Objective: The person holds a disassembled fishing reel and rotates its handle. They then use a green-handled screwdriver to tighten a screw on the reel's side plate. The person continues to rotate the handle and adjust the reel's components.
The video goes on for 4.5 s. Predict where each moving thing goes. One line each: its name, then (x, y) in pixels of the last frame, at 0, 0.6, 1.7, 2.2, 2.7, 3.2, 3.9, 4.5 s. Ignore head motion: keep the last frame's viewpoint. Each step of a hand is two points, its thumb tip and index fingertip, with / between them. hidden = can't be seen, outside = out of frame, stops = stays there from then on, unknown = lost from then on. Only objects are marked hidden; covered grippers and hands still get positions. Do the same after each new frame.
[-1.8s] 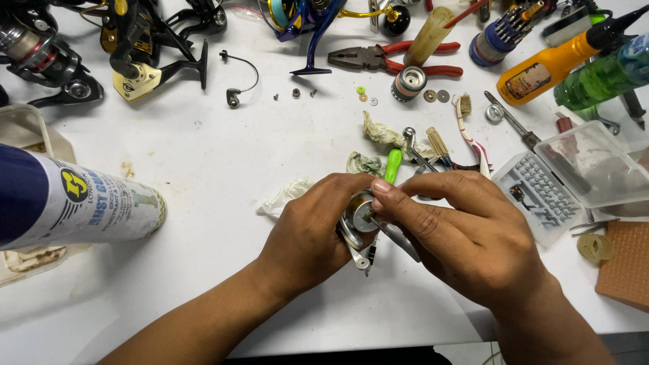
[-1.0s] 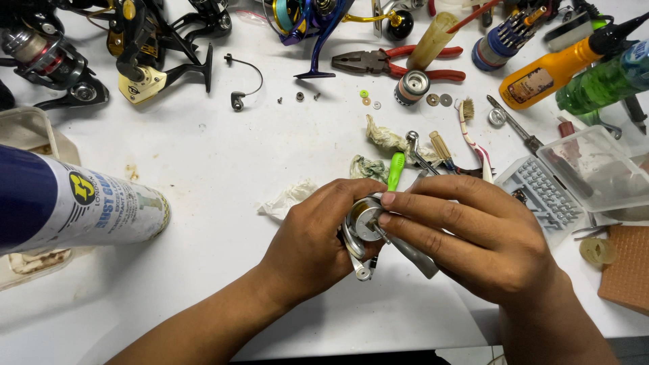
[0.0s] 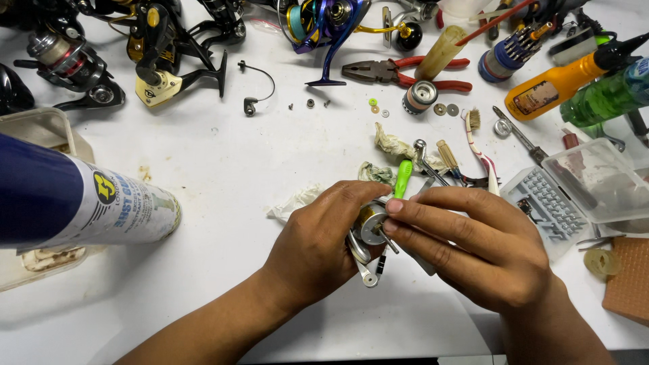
silver fishing reel body: (371, 227) (372, 228) (371, 219) (377, 228) (378, 231) (383, 235) stops
left hand: (386, 224)/(386, 193) (386, 232)/(388, 198) (389, 221)/(383, 186) (384, 225)/(386, 196) (375, 217)/(387, 195) stops
right hand: (409, 241)/(389, 224) (404, 237)/(390, 223) (422, 300)/(417, 287) (403, 227)/(401, 220) (399, 229)/(398, 222) (410, 236)/(407, 230) stops

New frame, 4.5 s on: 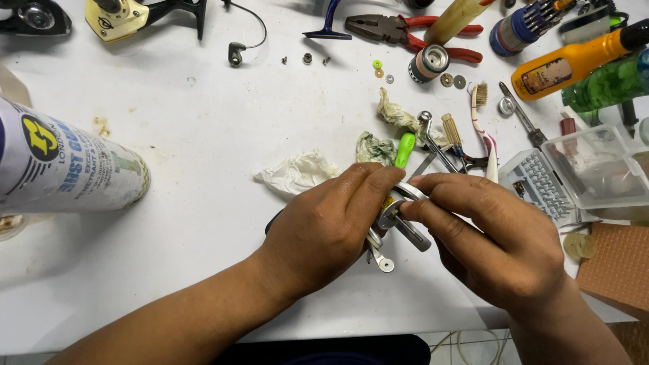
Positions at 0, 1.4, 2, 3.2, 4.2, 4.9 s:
silver fishing reel body: (390, 213) (379, 200) (381, 201) (383, 203) (379, 206) (369, 191)
left hand: (378, 191)/(399, 171) (369, 187)/(386, 158) (370, 187)/(390, 161) (363, 183)/(390, 161) (385, 216)/(390, 178) (392, 212)/(386, 168)
right hand: (423, 213)/(416, 205) (428, 187)/(401, 189) (418, 206)/(400, 190) (418, 202)/(407, 191) (404, 195)/(398, 190) (402, 176)/(379, 172)

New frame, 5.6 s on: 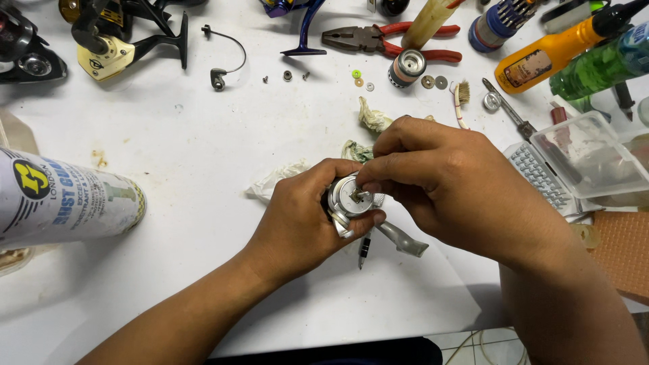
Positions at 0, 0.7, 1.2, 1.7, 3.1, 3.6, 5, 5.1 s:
silver fishing reel body: (352, 199) (348, 190) (348, 192) (356, 204) stops
green-handled screwdriver: (364, 246) (380, 193) (451, 153) (521, 155) (488, 176) (486, 184) (486, 193) (482, 193)
left hand: (379, 219)/(366, 179) (374, 208)/(357, 168) (373, 211)/(359, 171) (377, 229)/(369, 185) (380, 233)/(372, 189) stops
right hand: (388, 182)/(359, 182) (384, 164)/(401, 146) (477, 119)/(482, 71) (561, 148)/(582, 130) (495, 177)/(572, 142) (472, 190)/(486, 152) (551, 207)/(536, 139) (496, 207)/(492, 145)

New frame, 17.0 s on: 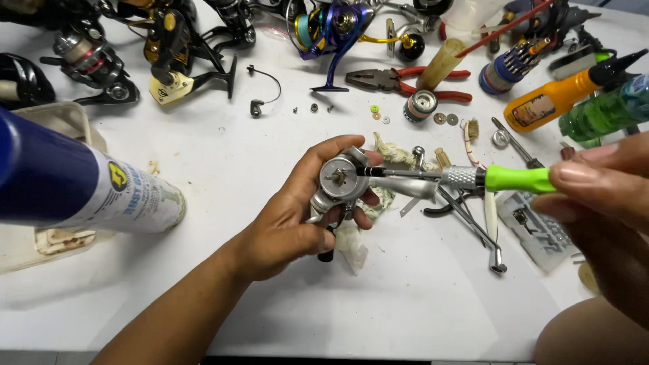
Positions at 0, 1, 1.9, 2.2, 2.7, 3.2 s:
silver fishing reel body: (340, 179) (333, 176) (331, 178) (329, 176) (325, 173) (330, 180)
green-handled screwdriver: (472, 178) (491, 158) (478, 164) (475, 167) (447, 165) (455, 170)
left hand: (326, 241)/(358, 143) (340, 213)/(345, 135) (338, 216)/(342, 137) (338, 213)/(342, 137) (337, 203)/(338, 135) (344, 210)/(343, 141)
right hand: (555, 187)/(556, 161) (540, 167)/(546, 129) (521, 176)/(524, 134) (517, 181)/(521, 145) (484, 179)/(479, 147) (482, 185)/(485, 151)

